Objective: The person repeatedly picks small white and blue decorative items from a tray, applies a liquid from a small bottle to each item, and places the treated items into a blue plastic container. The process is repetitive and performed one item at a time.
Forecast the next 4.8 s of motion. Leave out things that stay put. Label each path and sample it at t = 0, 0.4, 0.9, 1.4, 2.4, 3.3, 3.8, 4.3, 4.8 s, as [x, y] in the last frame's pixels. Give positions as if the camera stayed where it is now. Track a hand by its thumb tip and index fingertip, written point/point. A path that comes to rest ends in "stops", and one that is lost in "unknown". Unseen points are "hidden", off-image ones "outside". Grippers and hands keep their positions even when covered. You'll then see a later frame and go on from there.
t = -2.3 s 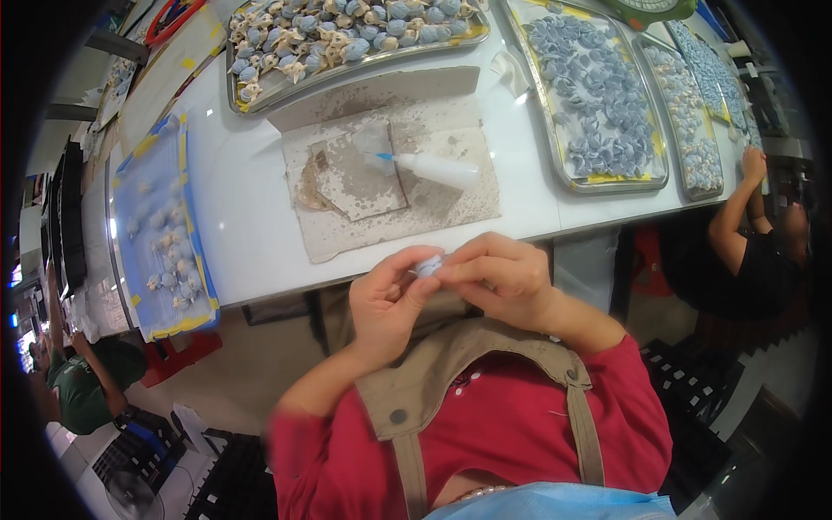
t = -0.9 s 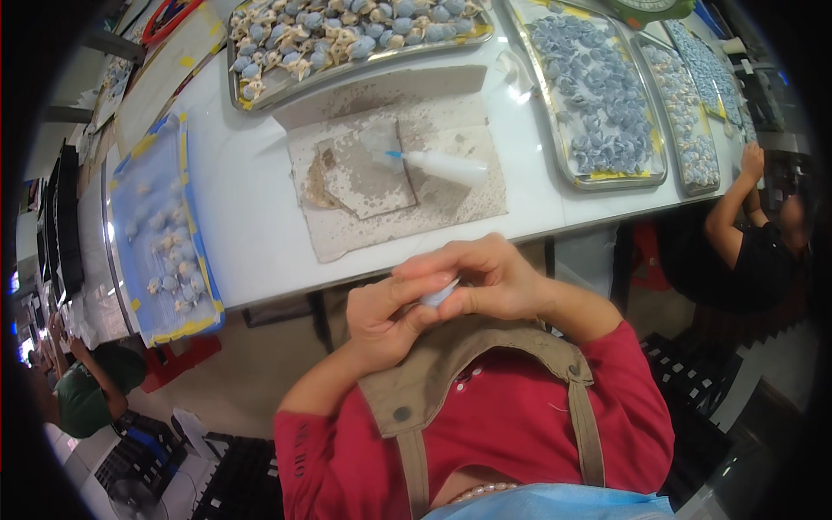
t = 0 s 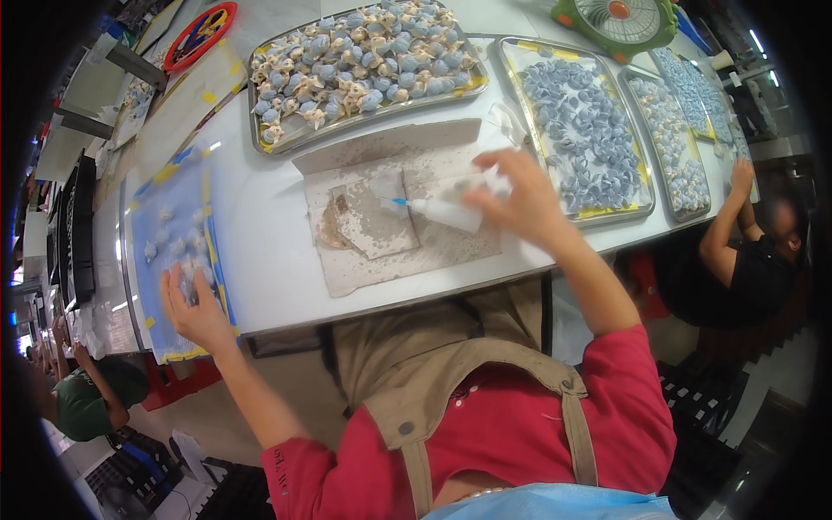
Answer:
white glue bottle with blue nozzle: [446, 212] [455, 208] [448, 235] [455, 257] [470, 271] [471, 286] [473, 240] [503, 216] [499, 216]
crumpled white tissue: [504, 126] [504, 126] [504, 126] [504, 131] [465, 246] [510, 101] stops
left hand: [195, 272]/[179, 267] [402, 276]/[398, 249] [449, 243]/[447, 223] [455, 266]/[451, 248] [464, 288]/[464, 262] [467, 297]/[471, 275] [461, 265]/[439, 209] [347, 183]/[348, 173] [324, 115]/[320, 107]
right hand: [477, 194]/[481, 167] [461, 228]/[464, 191] [473, 225]/[463, 220] [505, 129]/[507, 129] [474, 255]/[458, 251] [517, 93]/[518, 85] [478, 249]/[465, 225] [487, 231]/[481, 210] [485, 229]/[480, 209]

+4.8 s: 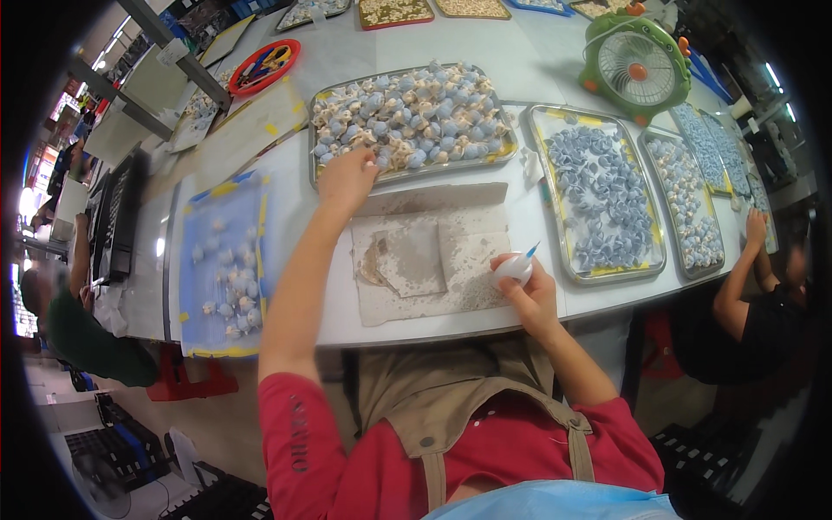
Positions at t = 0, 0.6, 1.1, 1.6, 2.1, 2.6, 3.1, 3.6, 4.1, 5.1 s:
white glue bottle with blue nozzle: [515, 269] [500, 269] [493, 255] stops
green desk fan: [636, 68] [636, 68] [636, 68] [638, 72] [644, 76] [646, 77] [644, 79] [641, 78] [642, 74] [635, 93]
small blue and cream figurine: [377, 161] [389, 279] [389, 298] [382, 310] [382, 312] [384, 309] [381, 310] [382, 308] [381, 301] [438, 327]
left hand: [373, 165]/[369, 158] [379, 277]/[381, 266] [393, 306]/[389, 298] [387, 317]/[383, 310] [385, 320]/[384, 313] [384, 315]/[383, 309] [380, 316]/[380, 311] [382, 311]/[381, 304] [386, 300]/[380, 292] [441, 341]/[435, 311]
right hand: [503, 281]/[500, 262] [489, 278]/[494, 255] [525, 265]/[530, 219] [571, 89]/[570, 91] [578, 96]/[578, 95] [627, 106]/[631, 111] [648, 126]/[654, 124] [647, 129]/[655, 123] [644, 120]/[654, 115] [493, 268]/[503, 230]

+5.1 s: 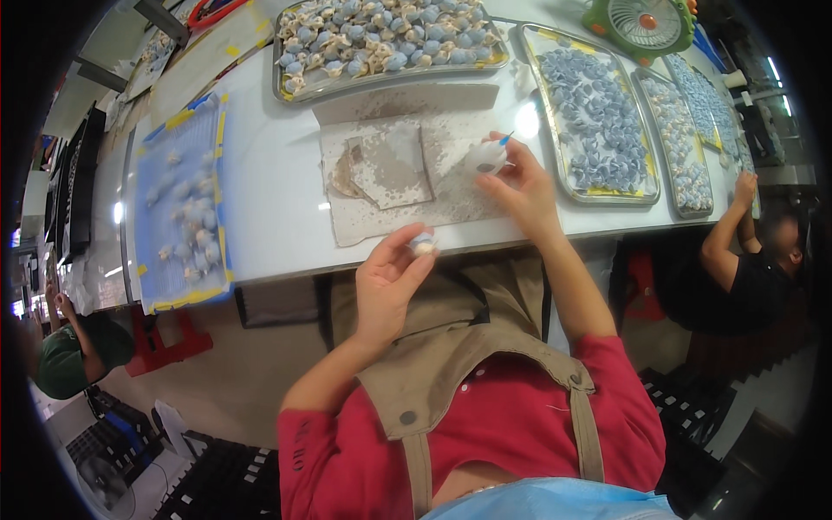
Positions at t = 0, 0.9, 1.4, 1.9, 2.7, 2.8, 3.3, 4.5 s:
white glue bottle with blue nozzle: [485, 157] [517, 234] [512, 243] [506, 245] [507, 244] [505, 246] [514, 241] [475, 157]
small blue and cream figurine: [422, 244] [434, 255] [432, 262] [433, 261] [434, 261] [434, 262] [434, 258] [421, 250]
left hand: [428, 261]/[419, 226] [443, 271]/[432, 237] [440, 278]/[431, 243] [441, 280]/[432, 243] [444, 278]/[434, 244] [445, 278]/[435, 243] [440, 271]/[431, 242] [425, 262]/[417, 234]
right hand: [482, 179]/[493, 139] [517, 260]/[524, 224] [507, 265]/[518, 229] [503, 266]/[511, 229] [504, 265]/[515, 229] [501, 265]/[511, 230] [509, 262]/[520, 227] [528, 155]/[528, 142]

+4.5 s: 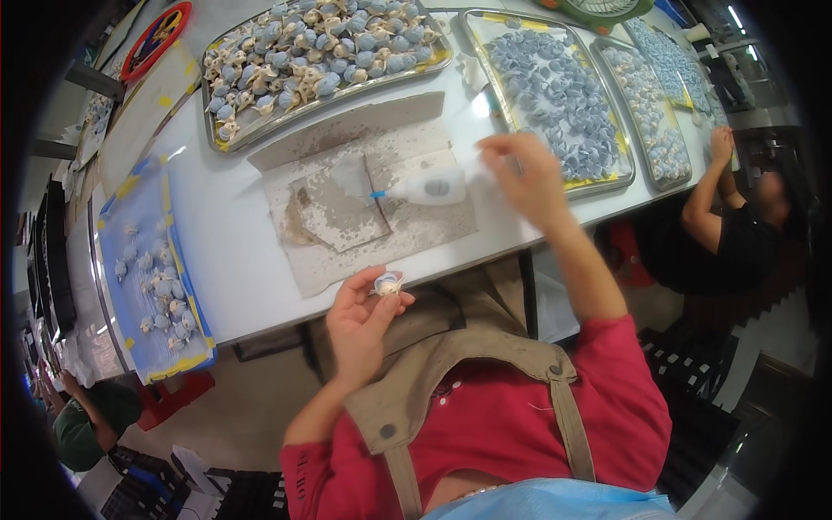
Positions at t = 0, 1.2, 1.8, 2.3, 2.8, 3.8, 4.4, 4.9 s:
small blue and cream figurine: [387, 285] [404, 283] [412, 289] [424, 301] [436, 320] [417, 315] [422, 308] [147, 248]
small blue shell piece: hidden [410, 281] [416, 288] [426, 300] [439, 320] [420, 314] [423, 307] [147, 248]
left hand: [393, 297]/[380, 268] [414, 299]/[398, 260] [421, 302]/[410, 269] [424, 316]/[416, 278] [442, 340]/[438, 307] [428, 332]/[417, 297] [426, 321]/[421, 294] [156, 231]/[146, 227]
right hand: [487, 161]/[486, 146] [431, 292]/[427, 281] [442, 294]/[432, 285] [433, 316]/[407, 264] [440, 338]/[402, 303] [435, 324]/[390, 294] [432, 316]/[393, 290] [441, 173]/[435, 150]

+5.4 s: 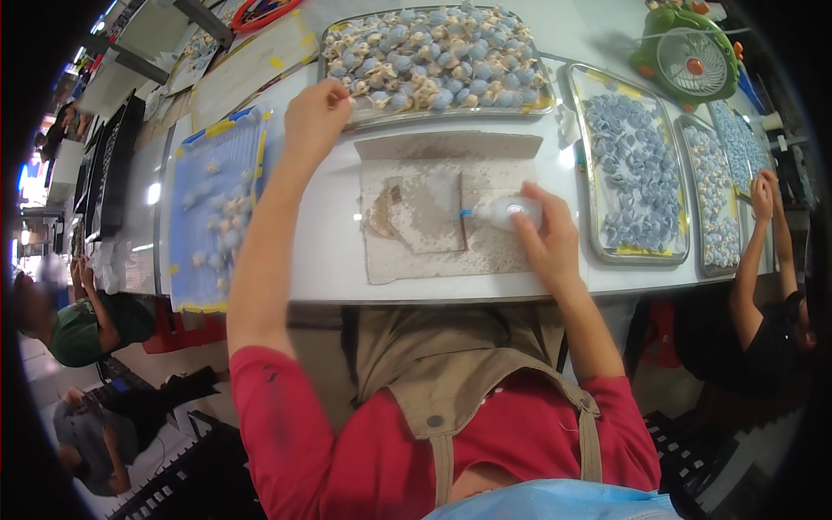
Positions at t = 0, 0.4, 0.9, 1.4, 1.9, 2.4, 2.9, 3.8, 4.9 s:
white glue bottle with blue nozzle: [511, 212] [515, 221] [550, 278] [539, 319] [530, 321] [539, 314] [544, 290] [513, 204] [513, 204]
small blue and cream figurine: [346, 99] [361, 168] [462, 296] [459, 305] [461, 308] [460, 308] [453, 301] [484, 311] [472, 312]
small blue shell piece: hidden hidden hidden hidden hidden hidden hidden [629, 173] [479, 311]
left hand: [342, 108]/[342, 99] [341, 173]/[356, 153] [461, 308]/[460, 280] [466, 322]/[462, 285] [467, 324]/[466, 287] [467, 324]/[463, 288] [453, 313]/[454, 283] [480, 322]/[489, 293] [477, 329]/[475, 292]
right hand: [518, 217]/[528, 187] [509, 234]/[525, 211] [541, 291]/[554, 265] [521, 329]/[550, 304] [513, 329]/[540, 307] [522, 321]/[550, 301] [531, 292]/[552, 273] [626, 176]/[630, 165] [493, 328]/[495, 317]

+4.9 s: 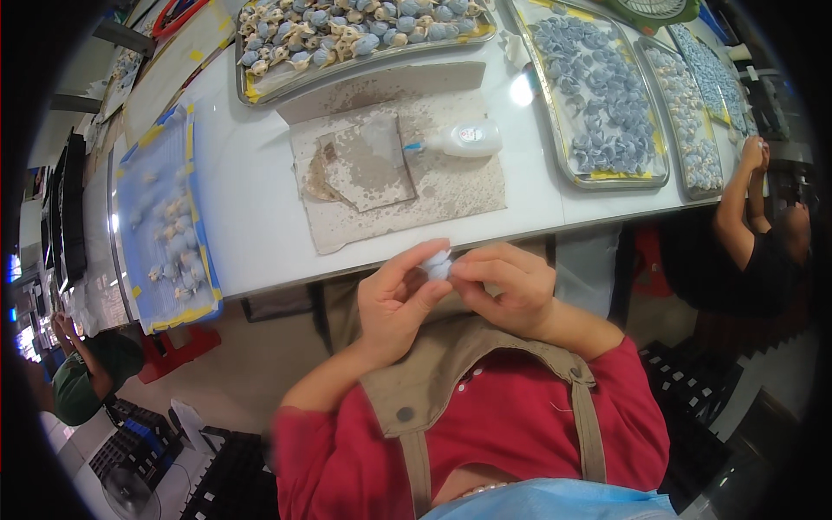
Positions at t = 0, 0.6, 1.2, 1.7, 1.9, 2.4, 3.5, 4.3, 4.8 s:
white glue bottle with blue nozzle: [464, 139] [464, 139] [464, 139] [464, 139] [464, 139] [464, 139] [464, 139] [479, 167] [521, 256]
small blue and cream figurine: [435, 266] [441, 273] [439, 273] [447, 291] [449, 291] [448, 293] hidden hidden hidden
small blue and cream figurine: hidden hidden hidden hidden hidden hidden hidden [412, 247] [419, 266]
small blue shell piece: [442, 264] [445, 271] [442, 271] [450, 291] [452, 292] [450, 293] hidden hidden hidden
left hand: [444, 286]/[435, 243] [448, 282]/[439, 251] [450, 289]/[441, 245] [455, 311]/[453, 272] [458, 311]/[459, 275] [454, 320]/[452, 273] [215, 116]/[209, 107] [406, 257]/[406, 223] [430, 282]/[414, 246]
right hand: [463, 281]/[462, 268] [465, 283]/[464, 273] [462, 278]/[460, 254] [453, 303]/[425, 260] [456, 307]/[432, 261] [458, 313]/[426, 264] [476, 155]/[477, 129] [479, 183]/[486, 158] [496, 274]/[528, 235]

